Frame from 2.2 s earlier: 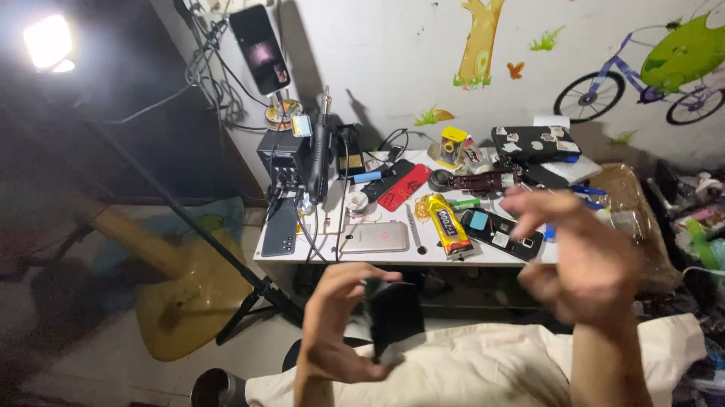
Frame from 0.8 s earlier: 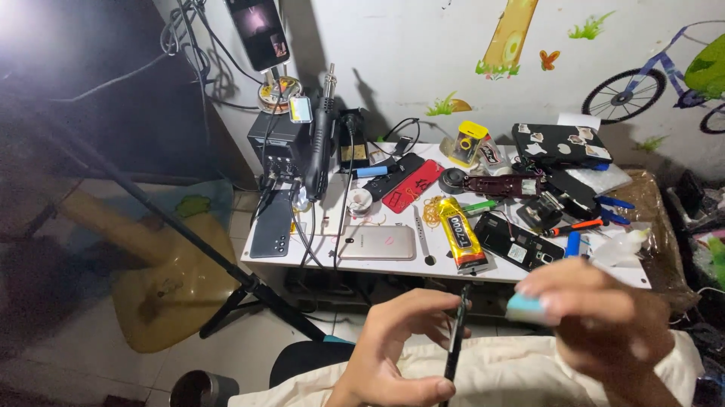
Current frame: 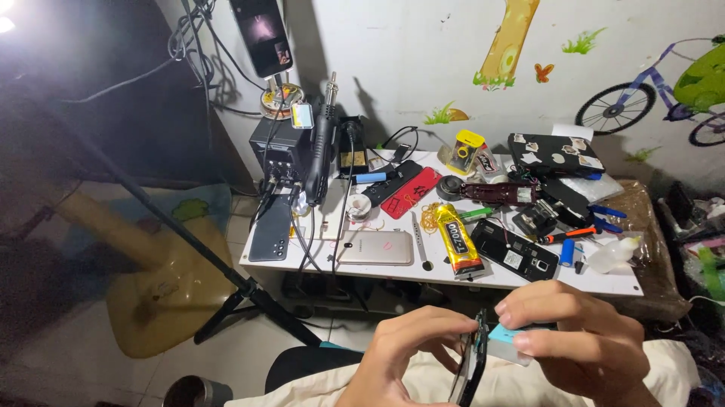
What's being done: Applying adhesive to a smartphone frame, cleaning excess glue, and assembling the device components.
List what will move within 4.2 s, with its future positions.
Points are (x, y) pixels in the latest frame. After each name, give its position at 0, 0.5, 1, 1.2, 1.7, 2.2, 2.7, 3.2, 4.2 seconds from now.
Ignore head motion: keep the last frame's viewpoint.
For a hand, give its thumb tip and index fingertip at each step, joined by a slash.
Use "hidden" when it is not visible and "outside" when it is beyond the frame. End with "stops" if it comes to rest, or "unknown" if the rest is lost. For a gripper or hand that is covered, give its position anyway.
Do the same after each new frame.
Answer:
razor blade with light blue grip: (507, 343) (511, 350) (526, 357) (531, 371) (537, 376) (526, 376) (519, 379) (491, 323) (509, 334)
smartphone frame with exposed internals: (473, 362) (482, 376) (481, 392) (480, 394) (478, 396) (484, 403) outside (482, 373) (505, 387)
phone display panel with copper back: (478, 365) (488, 380) (489, 400) (489, 402) (486, 405) outside outside (483, 376) (505, 390)
left hand: (462, 405)/(476, 327) outside/(490, 341) outside/(498, 356) outside/(498, 360) outside/(500, 361) outside/(497, 354) outside/(494, 348) (498, 393)/(469, 322) outside/(487, 349)
right hand: (541, 357)/(520, 342) (528, 357)/(515, 352) (522, 356)/(512, 365) (529, 365)/(515, 372) (530, 388)/(516, 386) (515, 392)/(509, 388) (511, 388)/(504, 386) (486, 326)/(490, 335) (499, 336)/(520, 357)

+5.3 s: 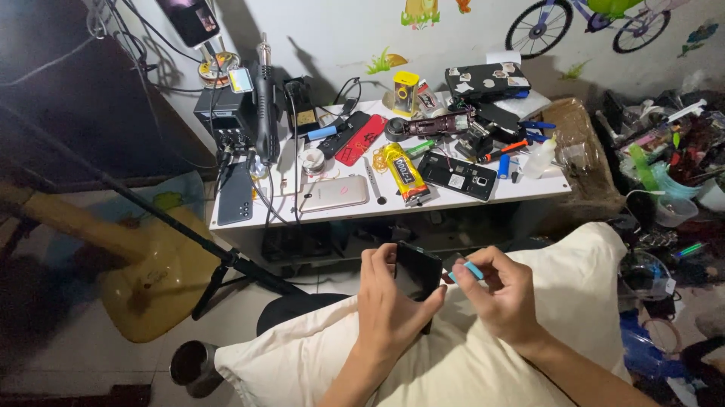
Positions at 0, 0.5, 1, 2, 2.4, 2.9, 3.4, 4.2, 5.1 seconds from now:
razor blade with light blue grip: (462, 269) (450, 277) (447, 277) (448, 282) (470, 294) (492, 313) (490, 304) (513, 351) (463, 250)
smartphone frame with exposed internals: (417, 283) (411, 282) (407, 281) (408, 283) (419, 313) (434, 316) (439, 323) (447, 329) (444, 334)
phone display panel with copper back: (415, 284) (410, 283) (406, 282) (405, 284) (416, 315) (430, 318) (435, 325) (442, 332) (439, 336)
left hand: (438, 288)/(398, 249) (431, 280)/(389, 248) (433, 276)/(382, 248) (429, 286)/(384, 252) (442, 309)/(398, 261) (457, 343)/(416, 275) (473, 344)/(410, 292) (464, 339)/(413, 295) (477, 351)/(416, 299)
right hand: (457, 269)/(463, 275) (445, 273)/(452, 281) (440, 272)/(449, 282) (439, 279)/(445, 284) (464, 288)/(471, 289) (482, 307)/(489, 304) (495, 294)/(490, 285) (486, 342)/(493, 319) (498, 386)/(489, 362)

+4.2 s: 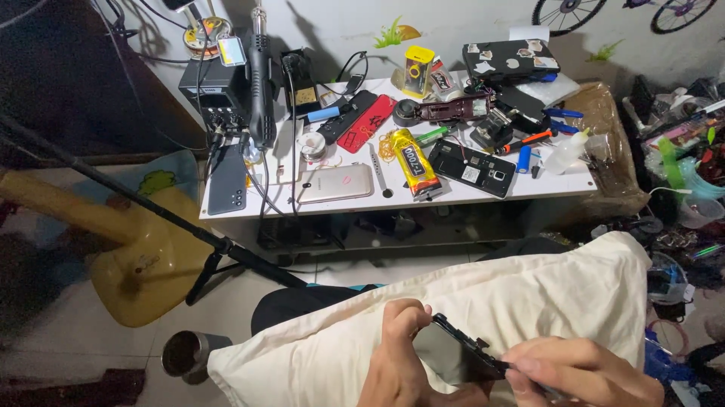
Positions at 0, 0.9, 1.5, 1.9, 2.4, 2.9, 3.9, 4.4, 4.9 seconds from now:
razor blade with light blue grip: (539, 388) (481, 262) (456, 209) (354, 175) stops
smartphone frame with exposed internals: (463, 357) (460, 363) (439, 339) (426, 328) (420, 319) (422, 319) (421, 306) stops
phone display panel with copper back: (458, 361) (454, 365) (434, 342) (421, 331) (416, 323) (420, 321) (419, 308) stops
left hand: (481, 367)/(426, 318) (496, 383)/(429, 322) (467, 356)/(410, 306) (456, 347)/(400, 299) (451, 340)/(395, 288) (435, 322)/(392, 295) (447, 318)/(398, 275) (443, 307)/(399, 265) (445, 306)/(403, 259)
right hand: (507, 374)/(520, 352) outside/(508, 392) (448, 212)/(453, 201) (350, 177)/(342, 158) (418, 222)/(407, 223) (446, 341)/(439, 314) (453, 293)/(434, 287) (448, 296)/(431, 290) (451, 296)/(439, 288)

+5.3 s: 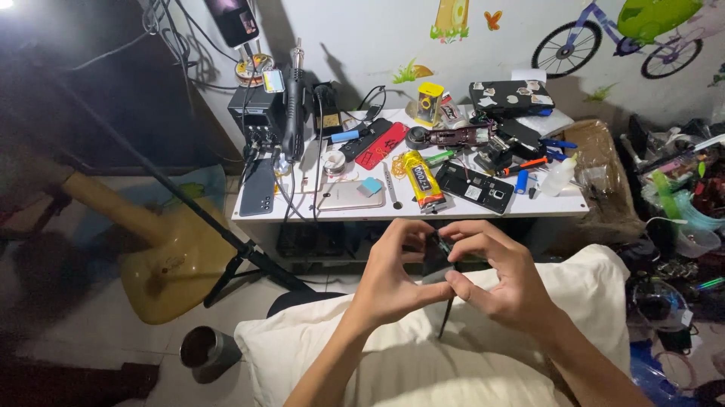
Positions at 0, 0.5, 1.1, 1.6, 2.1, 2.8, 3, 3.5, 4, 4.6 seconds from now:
smartphone frame with exposed internals: (444, 279) (446, 299) (448, 300) (449, 299) (449, 298) (449, 294) (451, 294) (456, 294) (450, 285) (453, 317)
phone display panel with copper back: (438, 280) (441, 301) (444, 301) (443, 300) (444, 299) (444, 295) (446, 295) (451, 295) (444, 288) (417, 317)
left hand: (452, 284)/(433, 234) (453, 301)/(437, 264) (452, 302)/(439, 266) (451, 299)/(439, 264) (450, 299)/(444, 270) (451, 304)/(445, 275) (451, 304)/(443, 278) (462, 313)/(453, 288) (459, 314)/(447, 288) (431, 345)/(421, 314)
right hand: (449, 273)/(452, 260) (454, 302)/(447, 281) (451, 313)/(452, 286) (450, 311)/(452, 284) (452, 311)/(454, 283) (453, 312)/(452, 280) (451, 315)/(449, 284) (457, 319)/(459, 290) (457, 325)/(460, 276) (460, 344)/(443, 315)

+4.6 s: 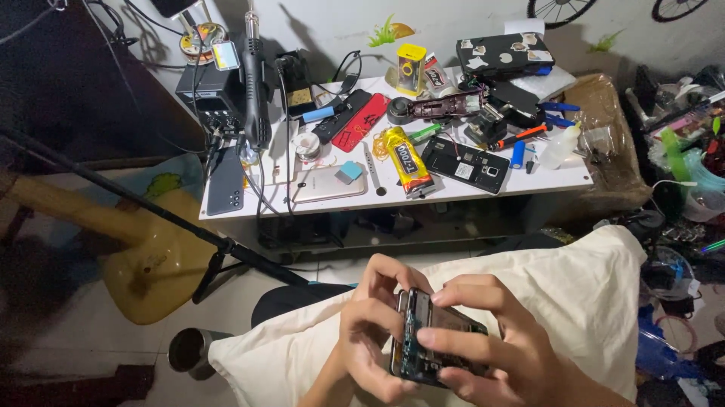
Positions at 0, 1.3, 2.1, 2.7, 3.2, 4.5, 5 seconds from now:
smartphone frame with exposed internals: (439, 341) (440, 346) (446, 341) (453, 331) (459, 318) (590, 252) (452, 300)
phone display panel with copper back: (399, 344) (420, 350) (421, 343) (428, 335) (430, 329) (367, 340) (326, 405)
left hand: (414, 380)/(403, 340) (439, 397)/(428, 357) (450, 386)/(430, 344) (455, 374)/(431, 332) (446, 361)/(425, 325) (310, 373)/(274, 292) (233, 406)/(235, 367)
right hand: (449, 373)/(429, 339) (463, 381)/(455, 360) (456, 388)/(454, 353) (464, 371)/(467, 325) (471, 361)/(482, 302) (654, 250)/(599, 185) (434, 340)/(475, 259)

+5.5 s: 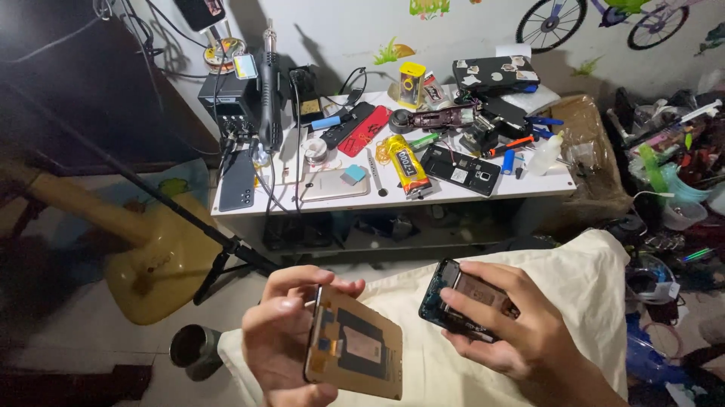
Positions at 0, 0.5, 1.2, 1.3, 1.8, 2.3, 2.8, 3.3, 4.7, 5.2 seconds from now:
smartphone frame with exposed internals: (470, 303) (465, 307) (489, 301) (485, 306) (505, 304) (499, 303) (476, 342) (472, 341) (466, 338) (473, 338)
phone display panel with copper back: (356, 343) (372, 318) (427, 328) (426, 322) (419, 331) (390, 362) (348, 388) (341, 399) (355, 401) (365, 380)
left hand: (331, 385)/(295, 301) (345, 338)/(346, 296) (402, 339)/(393, 295) (402, 341)/(392, 293) (397, 338)/(400, 295) (393, 294)/(401, 291) (396, 336)/(399, 332) (377, 337)/(398, 343) (405, 366)/(409, 359) (410, 339)/(422, 359)
right hand: (448, 328)/(447, 293) (443, 337)/(451, 303) (472, 338)/(497, 307) (470, 344)/(480, 314) (477, 340)/(475, 308) (468, 327)/(463, 295) (447, 373)/(435, 332) (438, 360)/(431, 347) (437, 358)/(433, 359) (441, 354)/(438, 353)

